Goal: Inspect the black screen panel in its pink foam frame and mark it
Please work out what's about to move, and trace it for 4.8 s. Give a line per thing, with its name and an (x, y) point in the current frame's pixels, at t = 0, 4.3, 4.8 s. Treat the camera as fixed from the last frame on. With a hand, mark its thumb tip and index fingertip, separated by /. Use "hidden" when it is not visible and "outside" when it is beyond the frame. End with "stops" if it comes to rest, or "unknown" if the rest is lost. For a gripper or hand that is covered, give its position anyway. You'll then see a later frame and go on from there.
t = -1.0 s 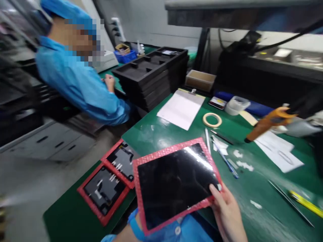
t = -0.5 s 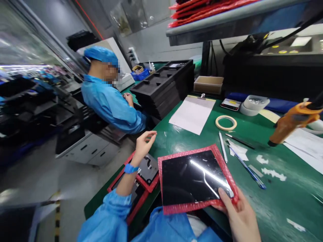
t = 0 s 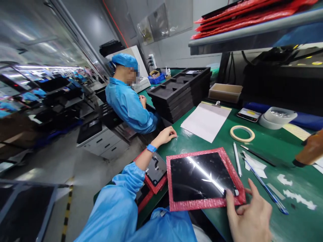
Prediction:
right hand: (225, 189)/(245, 179) outside unknown

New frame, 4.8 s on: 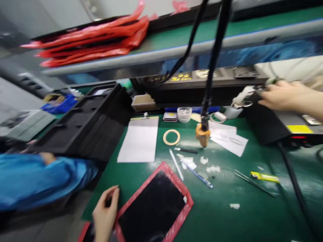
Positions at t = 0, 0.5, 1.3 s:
black screen panel in pink foam frame: (153, 209) (158, 215) outside
left hand: (117, 177)/(117, 183) (143, 204)/(131, 207) outside

